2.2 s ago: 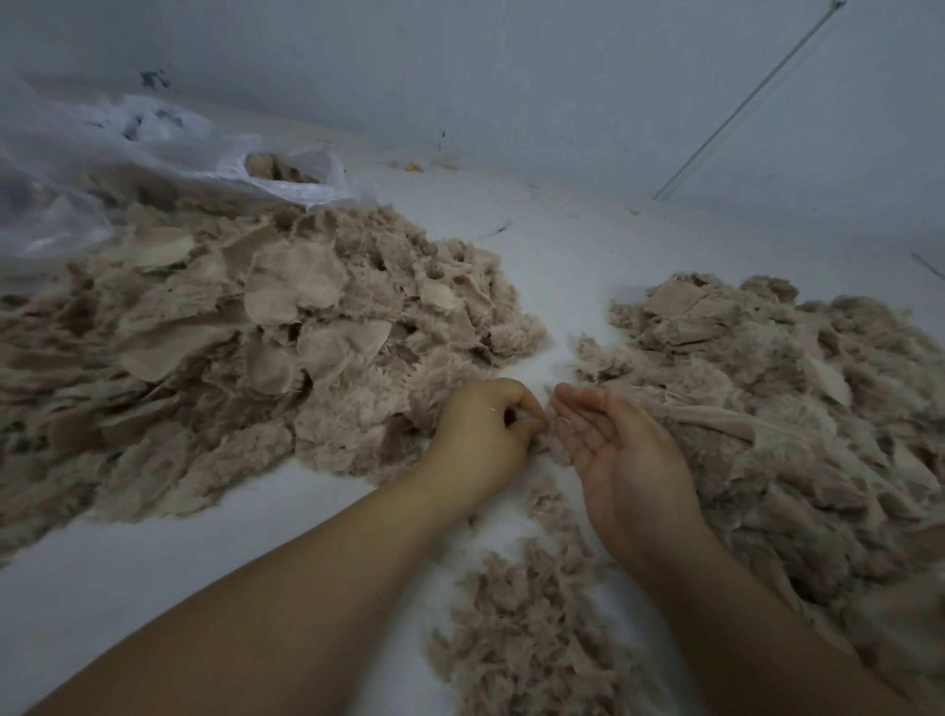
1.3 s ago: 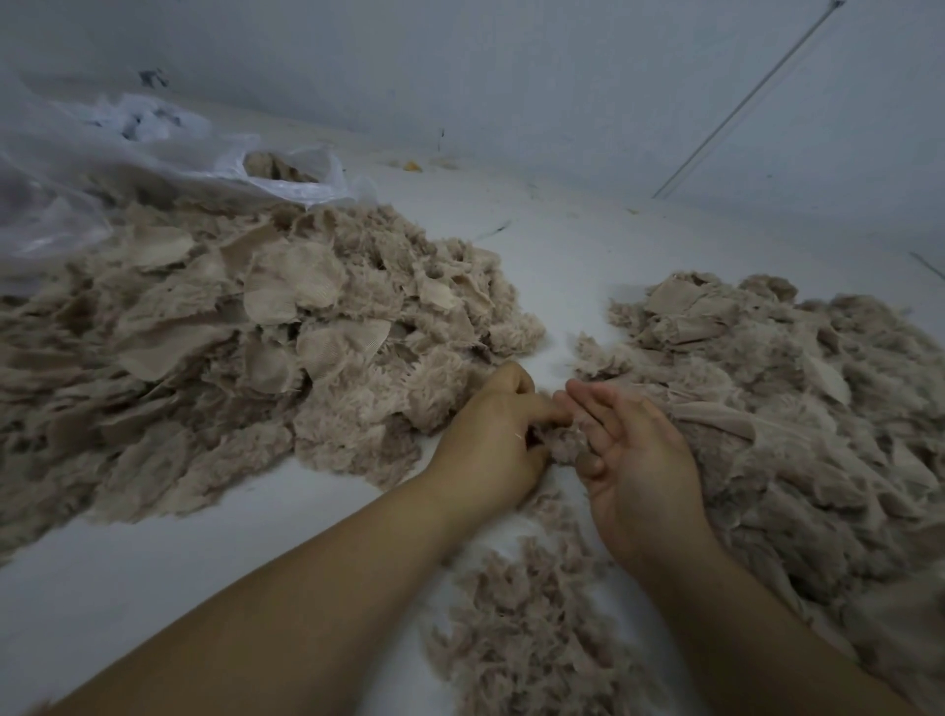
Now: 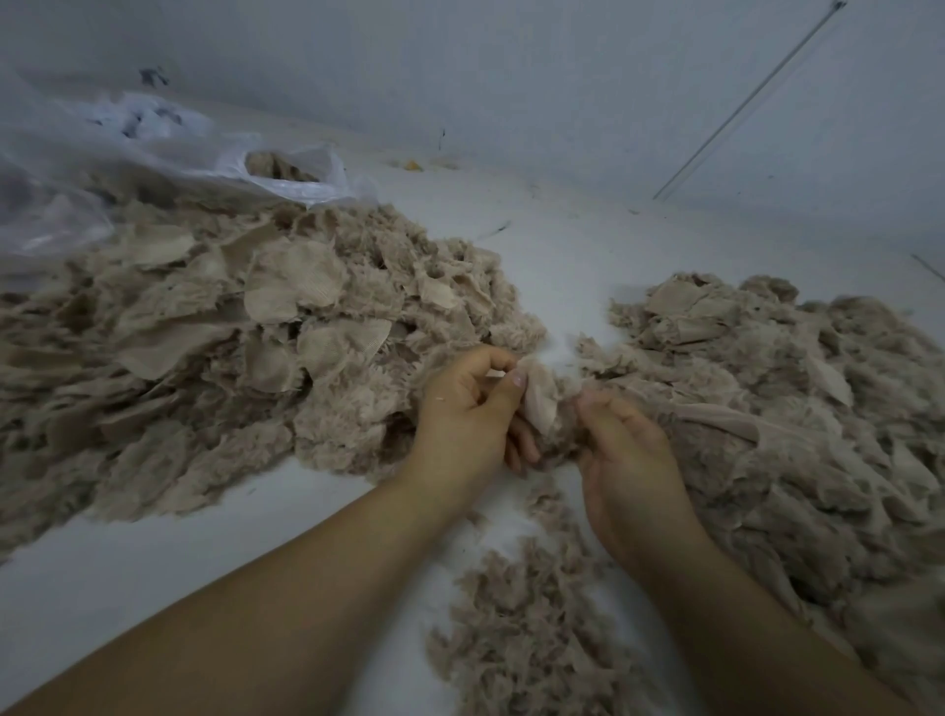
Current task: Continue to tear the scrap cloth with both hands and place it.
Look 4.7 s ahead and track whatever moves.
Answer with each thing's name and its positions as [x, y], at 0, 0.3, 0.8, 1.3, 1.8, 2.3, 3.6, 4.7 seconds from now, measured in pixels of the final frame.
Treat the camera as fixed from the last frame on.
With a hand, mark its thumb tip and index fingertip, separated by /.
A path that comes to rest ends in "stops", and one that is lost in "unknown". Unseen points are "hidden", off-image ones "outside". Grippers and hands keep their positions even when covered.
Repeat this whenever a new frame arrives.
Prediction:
smooth oval beige cloth scrap: [540, 400] [521, 399] [493, 390] [488, 388] [524, 404] [549, 429] [573, 409] [376, 361]
frayed beige cloth scrap: hidden hidden hidden hidden [581, 411] hidden [545, 398] [550, 415]
left hand: [515, 370]/[528, 386] [491, 360]/[505, 380] [470, 354]/[486, 374] [462, 353]/[482, 375] [516, 381]/[524, 392] [548, 392]/[540, 416] [563, 524]/[537, 530] [511, 392]/[515, 374]
right hand: [573, 389]/[551, 391] [553, 404]/[535, 427] [592, 394]/[566, 414] [611, 398]/[592, 418] [578, 407]/[599, 388] [566, 400]/[544, 414] [574, 404]/[555, 410] [562, 425]/[576, 388]

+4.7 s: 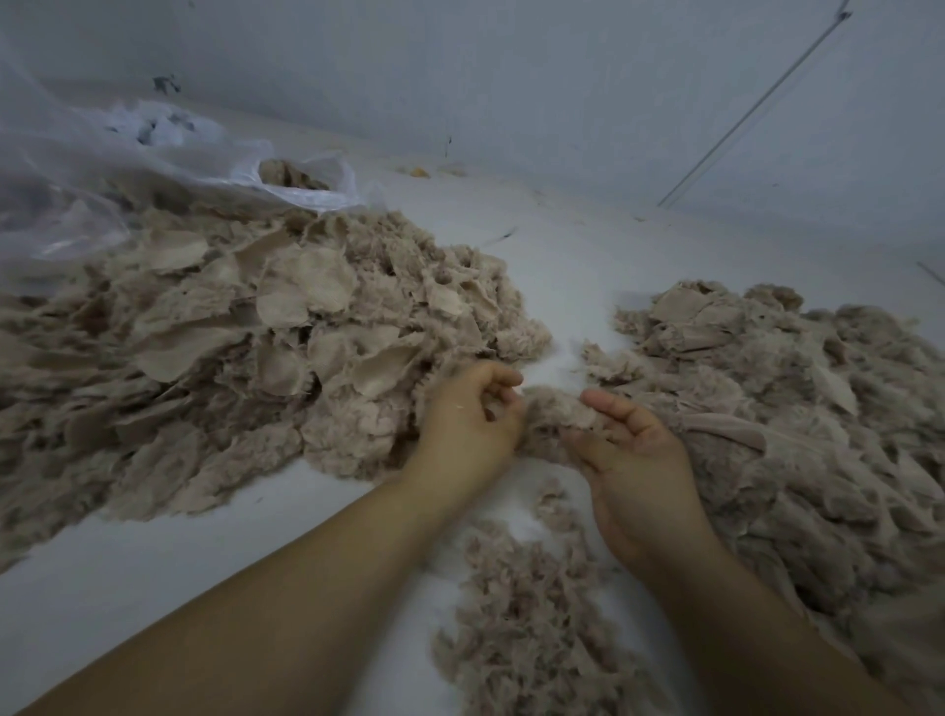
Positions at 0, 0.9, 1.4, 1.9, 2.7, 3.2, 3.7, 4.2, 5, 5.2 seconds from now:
frayed beige cloth scrap: [555, 421] [556, 416] [552, 422] [561, 413] [568, 403] [559, 405] [571, 393] [558, 418] [559, 427] [578, 418]
left hand: [517, 397]/[521, 380] [574, 424]/[540, 403] [530, 390]/[534, 416] [562, 405]/[547, 416] [552, 414]/[556, 395] [524, 403]/[540, 393] [565, 428]/[573, 431] [521, 384]/[519, 421] [517, 371]/[528, 380] [539, 399]/[539, 419]
right hand: [567, 430]/[582, 394] [566, 420]/[564, 411] [562, 420]/[567, 408] [548, 421]/[557, 419] [590, 394]/[571, 397] [576, 401]/[581, 400] [566, 415]/[575, 416] [566, 417]/[573, 421] [566, 410]/[553, 422] [587, 400]/[566, 409]

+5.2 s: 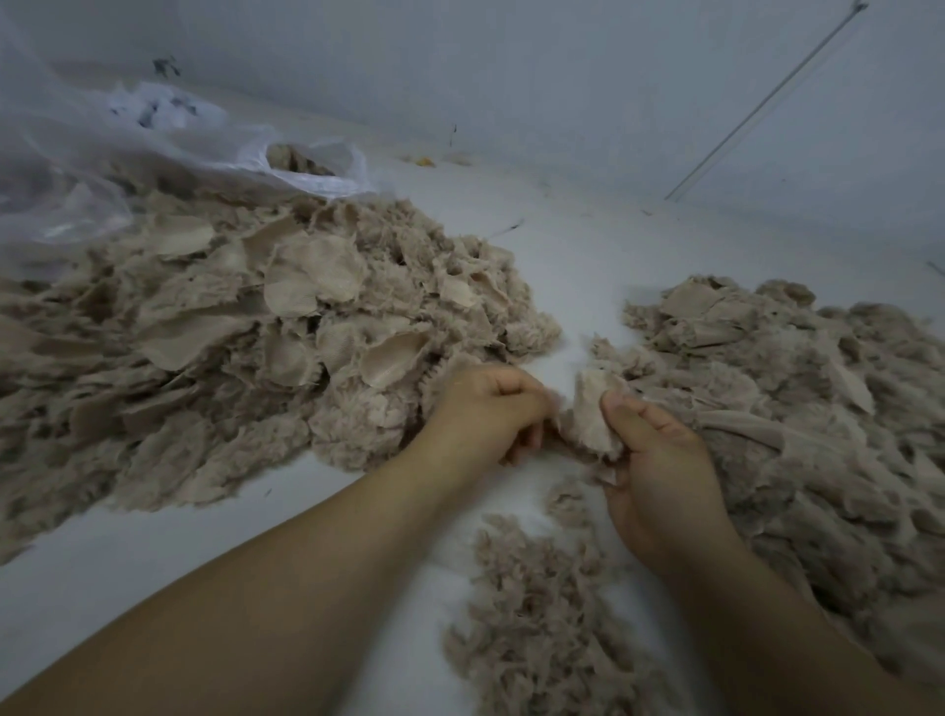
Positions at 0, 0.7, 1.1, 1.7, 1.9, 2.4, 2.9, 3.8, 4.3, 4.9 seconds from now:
frayed beige cloth scrap: [591, 413] [602, 409] [580, 402] [593, 409] [597, 407] [590, 407] [580, 402] [508, 299] stops
fringed beige cloth scrap: hidden hidden hidden hidden hidden hidden hidden [552, 419] [559, 402] [549, 407]
left hand: [551, 393]/[552, 414] [609, 497]/[570, 497] [563, 404]/[556, 432] [570, 423]/[570, 460] [586, 408]/[564, 438] [558, 399]/[554, 437] [557, 390]/[555, 421] [530, 392]/[547, 401] [533, 386]/[547, 392] [508, 393]/[530, 391]
right hand: [600, 395]/[578, 404] [602, 411]/[593, 399] [595, 396]/[580, 412] [578, 406]/[587, 426] [582, 402]/[590, 428] [588, 399]/[602, 428] [594, 397]/[592, 419] [587, 399]/[574, 384] [574, 418]/[560, 388] [572, 394]/[556, 397]

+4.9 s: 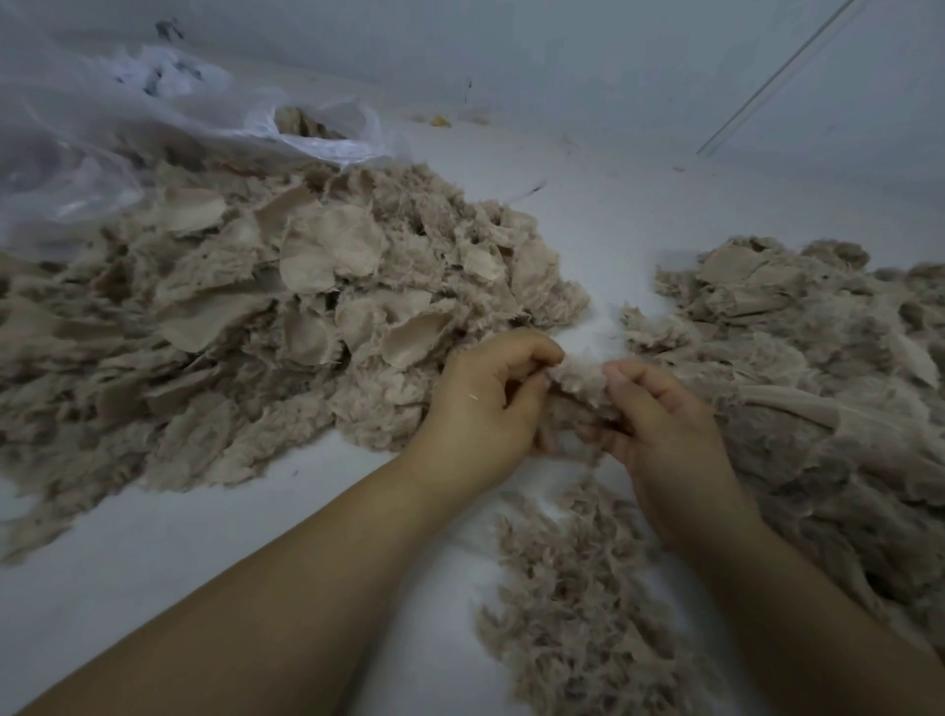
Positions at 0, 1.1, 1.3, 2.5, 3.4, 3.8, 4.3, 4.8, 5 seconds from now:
fringed beige cloth scrap: [580, 384] [566, 395] [556, 403] [567, 404] [548, 423] [526, 374] hidden hidden hidden
left hand: [537, 370]/[561, 368] [545, 373]/[549, 366] [531, 389]/[530, 377] [545, 376]/[541, 392] [519, 366]/[518, 400] [485, 368]/[499, 378] [496, 374]/[476, 378] [568, 402]/[532, 407] [531, 397]/[520, 415]
right hand: [605, 370]/[588, 374] [597, 373]/[577, 384] [581, 380]/[565, 397] [593, 367]/[566, 408] [579, 397]/[550, 417] [606, 372]/[569, 399] [596, 394]/[582, 385] stops

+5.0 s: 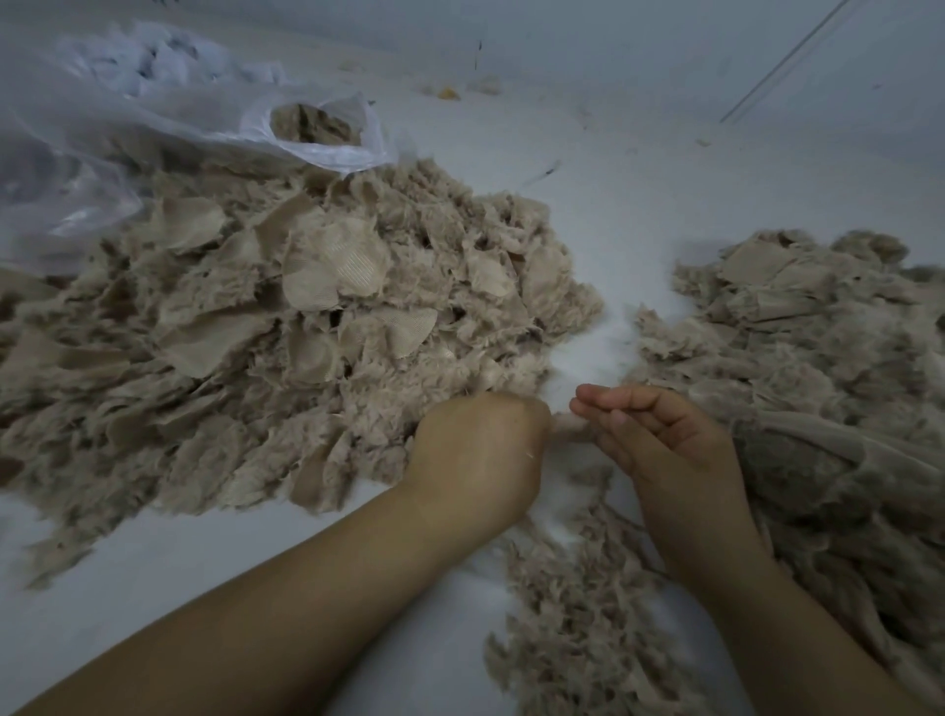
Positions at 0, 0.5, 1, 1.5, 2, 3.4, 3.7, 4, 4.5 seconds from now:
small thin beige cloth scrap: [567, 428] [574, 395] [577, 414] [592, 401] [589, 411] [613, 411] [627, 417] [614, 422] [637, 409]
left hand: [539, 417]/[528, 437] [567, 423]/[545, 433] [557, 408]/[541, 435] [566, 410]/[554, 450] [574, 400]/[555, 434] [607, 482]/[590, 500] [597, 417]/[555, 451] [582, 440]/[557, 467] [586, 550]/[572, 536]
right hand: [609, 413]/[595, 402] [591, 413]/[587, 398] [594, 414]/[591, 417] [590, 404]/[589, 425] [588, 416]/[586, 441] [606, 401]/[600, 425] [609, 409]/[602, 425] [585, 408]/[586, 426] [616, 392]/[612, 423]

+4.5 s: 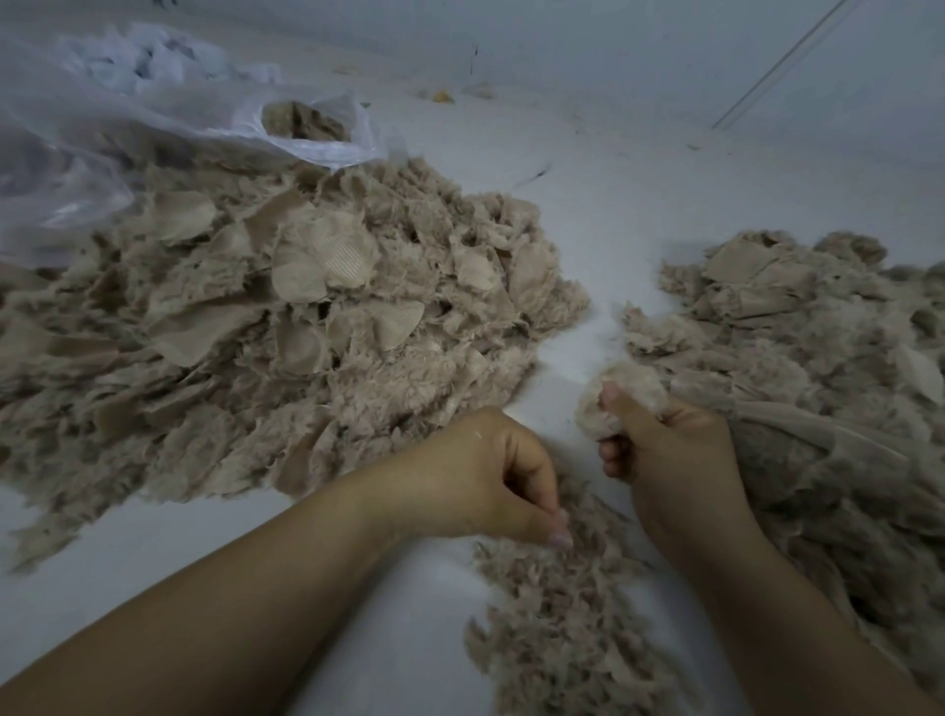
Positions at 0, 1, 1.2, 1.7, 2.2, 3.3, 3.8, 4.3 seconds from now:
large heap of flat beige cloth scraps: [291, 329] [291, 329] [291, 329] [297, 321] [276, 295] [256, 284] [242, 280] [252, 297]
left hand: [566, 537]/[553, 524] [474, 438]/[490, 418] [622, 415]/[641, 370] [633, 401]/[663, 404] [504, 359]/[535, 374] [509, 334]/[542, 318] [473, 330]/[485, 331] [501, 364]/[528, 343]
right hand: [598, 385]/[593, 414] [608, 385]/[604, 417] [672, 366]/[653, 388] [657, 384]/[646, 376] [509, 377]/[508, 344] [521, 348]/[505, 329] [584, 361]/[591, 344] [589, 374]/[578, 356]

